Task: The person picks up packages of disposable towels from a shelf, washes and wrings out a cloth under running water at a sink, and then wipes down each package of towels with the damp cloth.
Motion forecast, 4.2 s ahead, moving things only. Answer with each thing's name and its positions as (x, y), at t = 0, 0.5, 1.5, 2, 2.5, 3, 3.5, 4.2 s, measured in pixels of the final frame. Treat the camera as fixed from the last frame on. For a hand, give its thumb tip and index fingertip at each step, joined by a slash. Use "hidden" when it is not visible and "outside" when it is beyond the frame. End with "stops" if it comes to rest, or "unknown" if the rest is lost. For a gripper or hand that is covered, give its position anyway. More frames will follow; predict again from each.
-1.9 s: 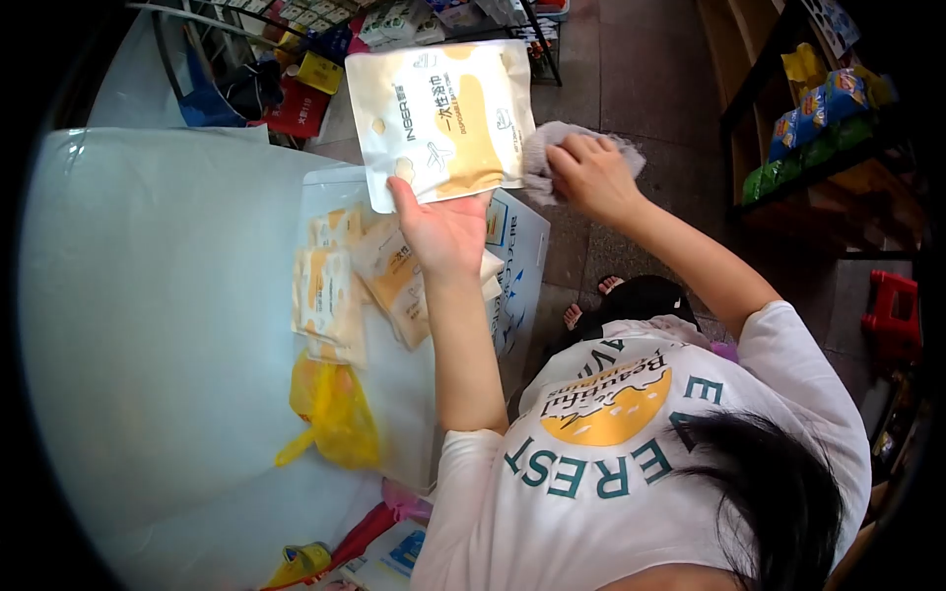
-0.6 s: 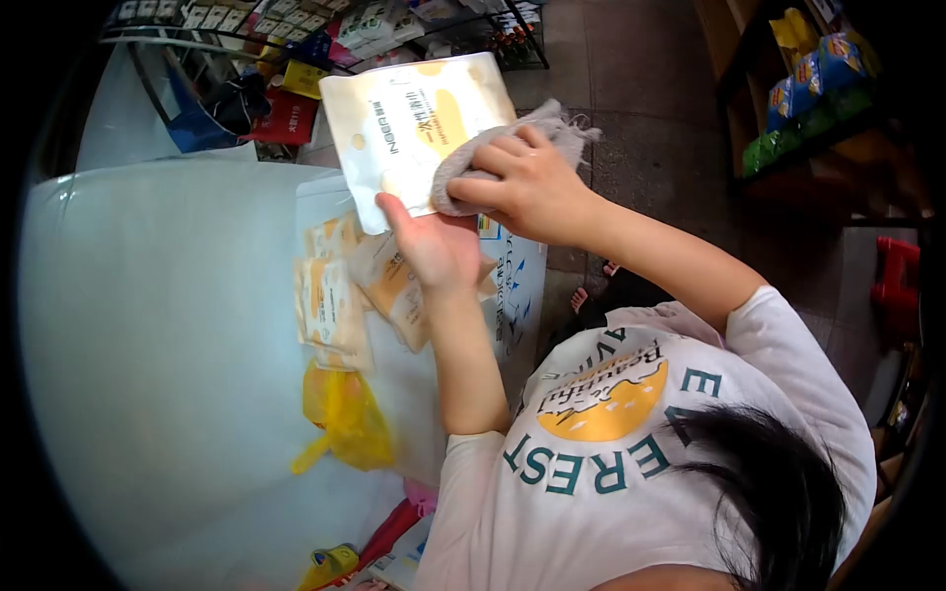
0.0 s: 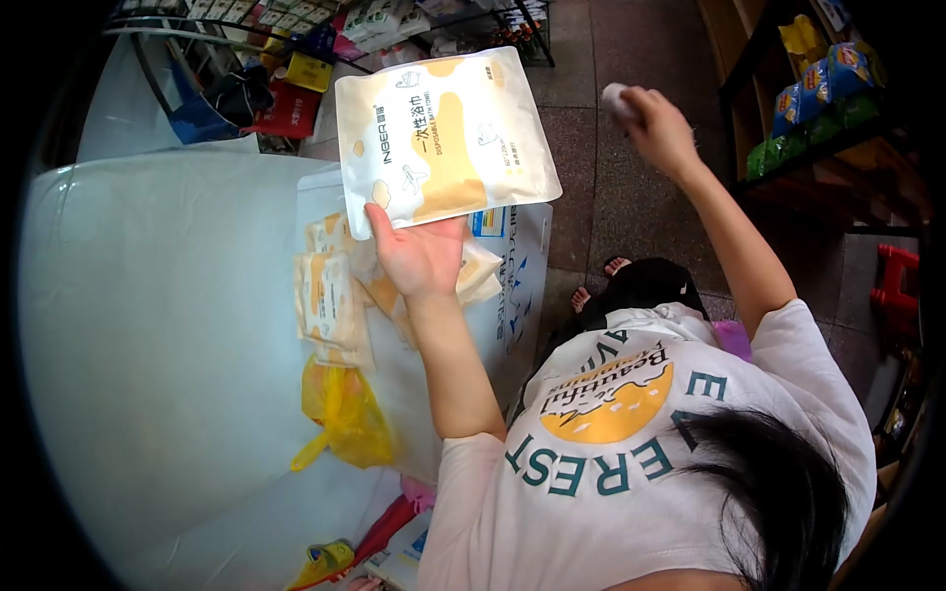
gray cloth: (616, 100) (521, 131) (563, 105) (568, 122) (576, 149) (626, 151) (445, 111) (556, 156)
white and yellow towel package: (437, 139) (447, 132) (494, 157) (548, 146) (493, 148) (456, 173) (474, 221) (374, 306)
right hand: (625, 118)/(622, 97) (512, 232)/(483, 193) (570, 111)/(567, 94) (593, 169)/(570, 142) (581, 179)/(557, 164) (639, 153)/(629, 135) (456, 121)/(461, 104) (539, 139)/(543, 139)

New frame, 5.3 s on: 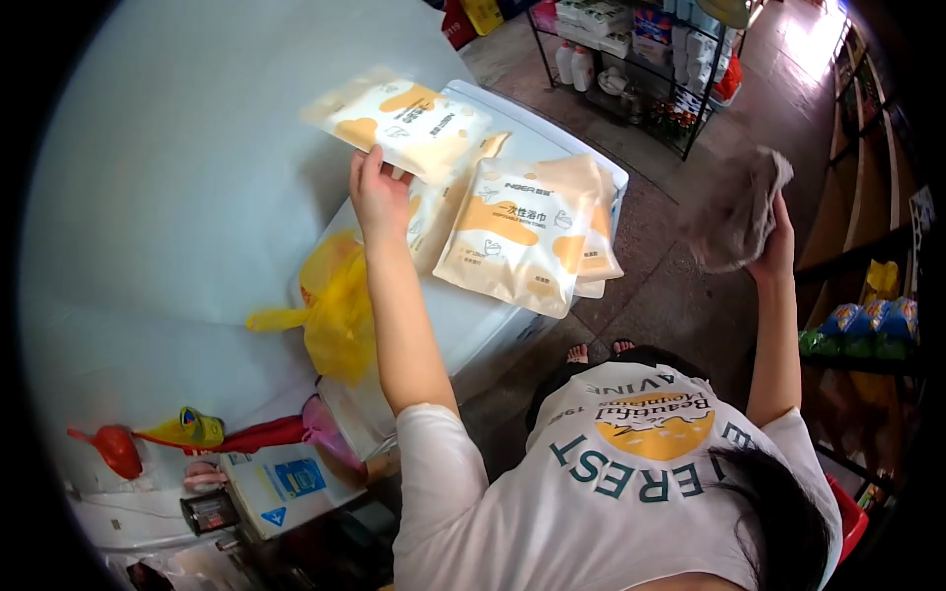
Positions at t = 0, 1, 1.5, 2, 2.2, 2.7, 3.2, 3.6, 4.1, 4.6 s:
gray cloth: (735, 210) (716, 88) (720, 182) (744, 212) (779, 199) (710, 164) (785, 201) (769, 193) (722, 174) (748, 161)
white and yellow towel package: (399, 126) (698, 43) (712, 157) (681, 165) (681, 176) (710, 200) (693, 200) (703, 219) (705, 245) (704, 245)
left hand: (373, 146)/(379, 141) (679, 126)/(695, 97) (655, 136)/(692, 158) (638, 140)/(660, 145) (628, 146)/(647, 149) (694, 218)/(694, 179) (655, 225)/(656, 187) (679, 201)/(675, 167) (692, 214)/(698, 187) (689, 217)/(694, 189)
right hand: (775, 192)/(748, 174) (695, 103)/(710, 70) (689, 245)/(685, 215) (750, 234)/(754, 209) (779, 223)/(790, 198) (694, 173)/(712, 139) (799, 195)/(781, 181) (756, 204)/(760, 173) (700, 193)/(720, 167) (731, 177)/(754, 148)

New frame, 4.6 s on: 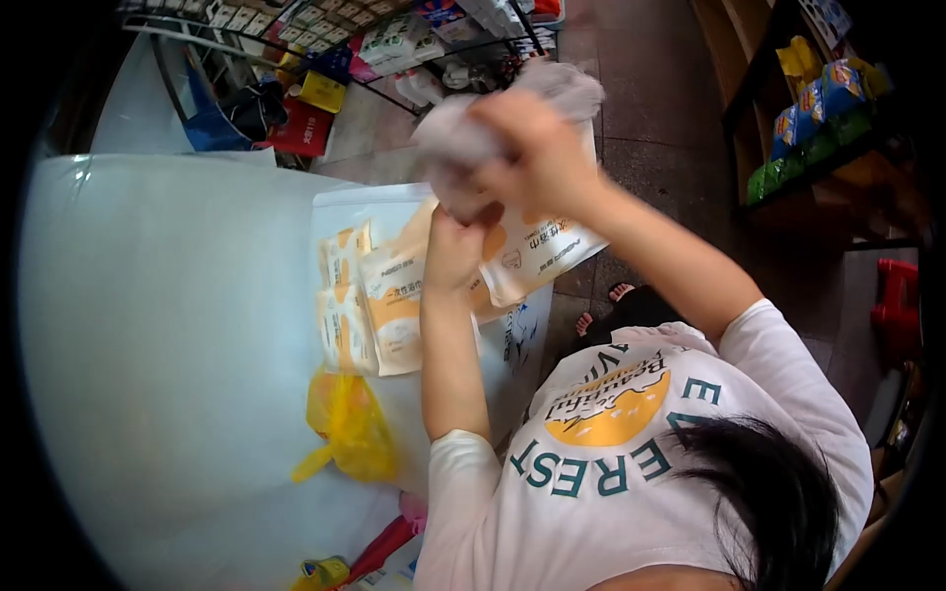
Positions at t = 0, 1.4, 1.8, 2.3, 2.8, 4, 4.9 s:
gray cloth: (480, 136) (559, 126) (623, 143) (598, 167) (628, 178) (653, 115) (546, 162)
white and yellow towel package: (532, 225) (525, 213) (518, 204) (511, 183) (457, 184) (532, 214) (394, 310)
left hand: (498, 214)/(490, 182) (505, 208)/(490, 173) (449, 234)/(425, 194) (433, 208)/(411, 180) (383, 213)/(359, 188) (465, 234)/(484, 209) (394, 290)/(401, 242)
right hand: (478, 166)/(473, 120) (542, 144)/(540, 115) (634, 115)/(610, 124) (585, 189)/(566, 143) (621, 177)/(612, 159) (632, 129)/(628, 92) (534, 156)/(515, 133)

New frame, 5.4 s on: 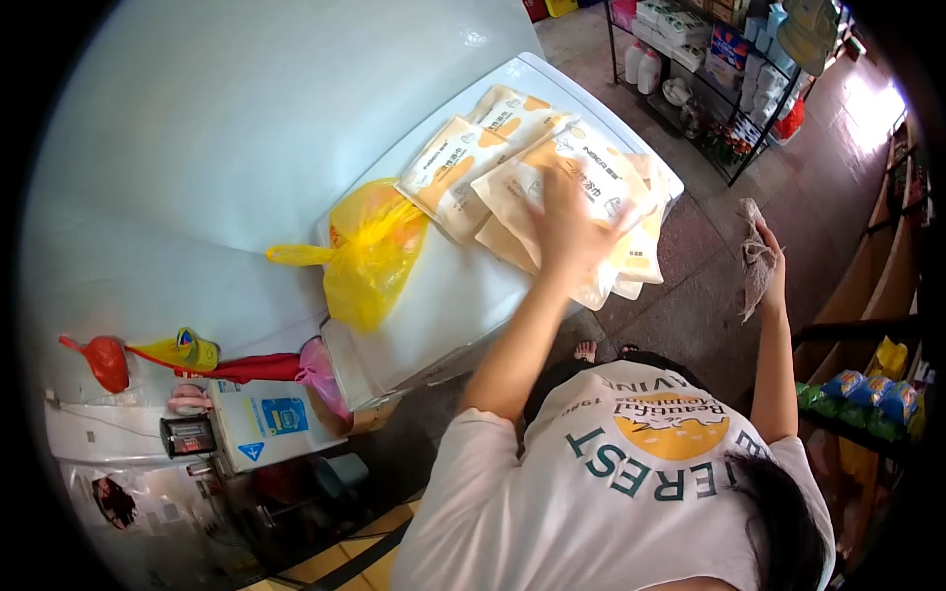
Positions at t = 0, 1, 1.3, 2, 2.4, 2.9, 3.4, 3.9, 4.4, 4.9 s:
gray cloth: (754, 259) (698, 182) (555, 162) (730, 181) (746, 214) (793, 275) (796, 237) (767, 165) (753, 187) (800, 195)
white and yellow towel package: (565, 204) (578, 187) stops
white and yellow towel package: (448, 174) (429, 136) (569, 103) (714, 119) (691, 144) (716, 206) (711, 213) (724, 265) (740, 250) (720, 257)
left hand: (622, 211)/(571, 163) (402, 172)/(407, 147) (535, 139)/(578, 109) (712, 181)/(719, 154) (674, 149)/(701, 137) (634, 167)/(660, 167) (704, 207)/(697, 157) (726, 245)/(737, 188) (717, 224)/(727, 182) (716, 249)/(731, 206)
right hand: (749, 242)/(750, 221) (691, 173)/(695, 126) (550, 161)/(537, 112) (702, 218)/(732, 174) (719, 201)/(742, 172) (791, 255)/(779, 207) (793, 222)/(795, 212) (764, 169)/(768, 161) (728, 205)/(737, 185) (803, 161)/(801, 158)

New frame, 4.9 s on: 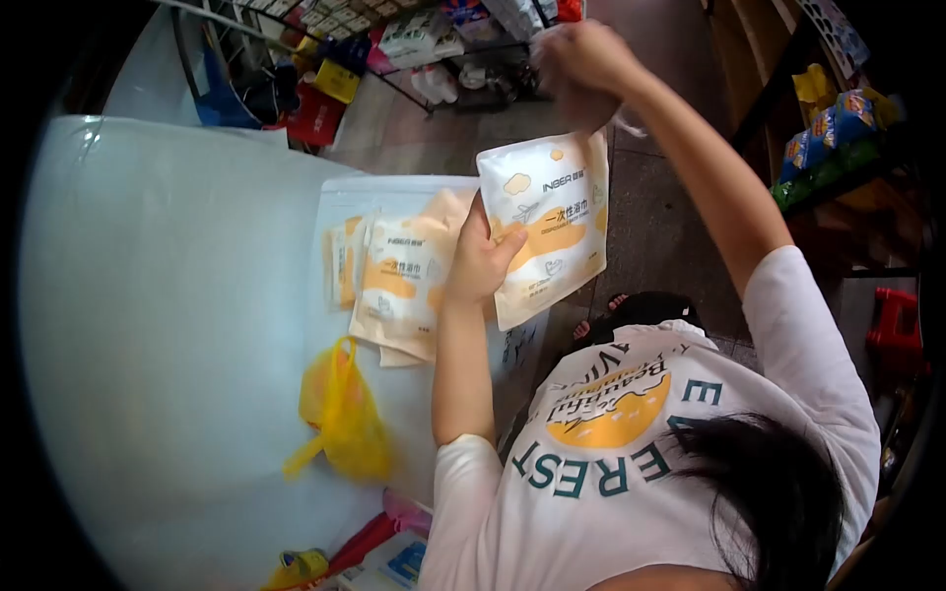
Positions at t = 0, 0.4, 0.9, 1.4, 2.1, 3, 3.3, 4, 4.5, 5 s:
gray cloth: (579, 89) (509, 173) (522, 147) (630, 92) (526, 219) (631, 165) (517, 194) (548, 135) (532, 153) (552, 141)
white and yellow towel package: (547, 225) (554, 214) (532, 201) (528, 209) (528, 173) (530, 203) (513, 220) (519, 256) (508, 255) (503, 247)
left hand: (527, 232)/(511, 183) (507, 218)/(497, 175) (520, 230)/(522, 192) (488, 221)/(473, 182) (440, 176)/(476, 158) (458, 232)/(450, 196) (489, 229)/(480, 205) (498, 247)/(484, 218) (463, 247)/(449, 216) (474, 250)/(457, 213)
right hand: (551, 61)/(552, 58) (496, 212)/(500, 196) (501, 127)/(504, 119) (615, 108)/(621, 81) (534, 265)/(519, 243) (606, 185)/(591, 158) (554, 235)/(528, 196) (550, 153)/(538, 127) (549, 186)/(527, 163) (562, 176)/(546, 148)

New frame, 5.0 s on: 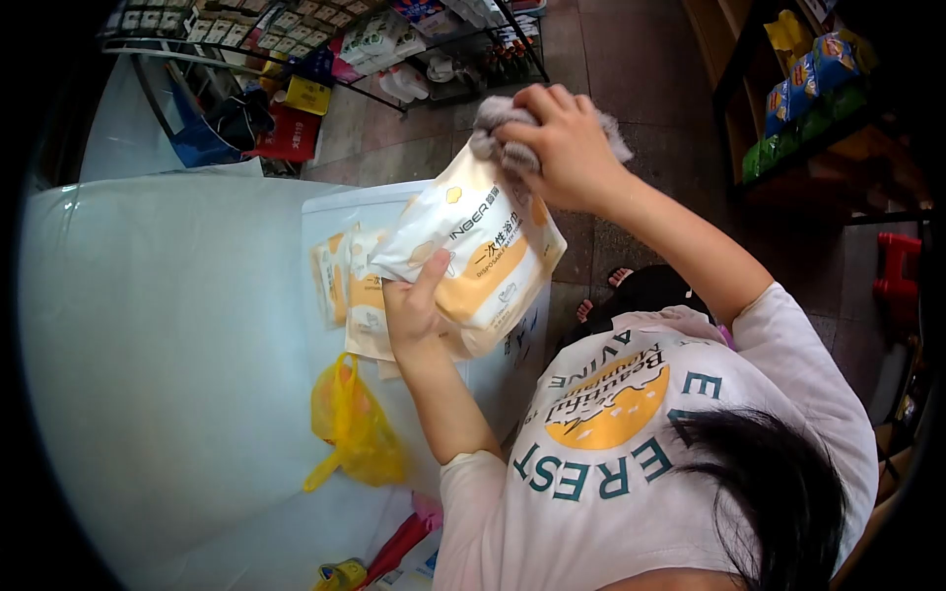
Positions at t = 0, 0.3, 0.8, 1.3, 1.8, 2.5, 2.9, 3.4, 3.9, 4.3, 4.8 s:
gray cloth: (510, 130) (509, 135) (538, 108) (580, 174) (553, 144) (599, 183) (429, 156) (364, 155) (517, 100) (551, 129) (559, 149)
white and yellow towel package: (476, 248) (475, 250) (481, 238) (443, 234) (481, 210) (460, 146) (467, 176) (415, 241) (432, 214) (400, 284) (405, 281)
left hand: (445, 256)/(424, 220) (444, 254)/(421, 219) (431, 254)/(413, 223) (373, 261)/(357, 234) (394, 229)/(388, 203) (371, 191)/(405, 150) (390, 216)/(423, 176) (342, 302)/(367, 249) (337, 287)/(369, 227) (447, 289)/(389, 265) (341, 321)/(361, 311)
right hand: (527, 164)/(504, 139) (522, 171)/(502, 142) (551, 148)/(529, 104) (586, 194)/(570, 173) (532, 185)/(494, 160) (624, 201)/(605, 180) (445, 147)/(432, 78) (406, 182)/(382, 170) (536, 120)/(522, 98) (570, 140)/(558, 123) (587, 169)/(572, 147)

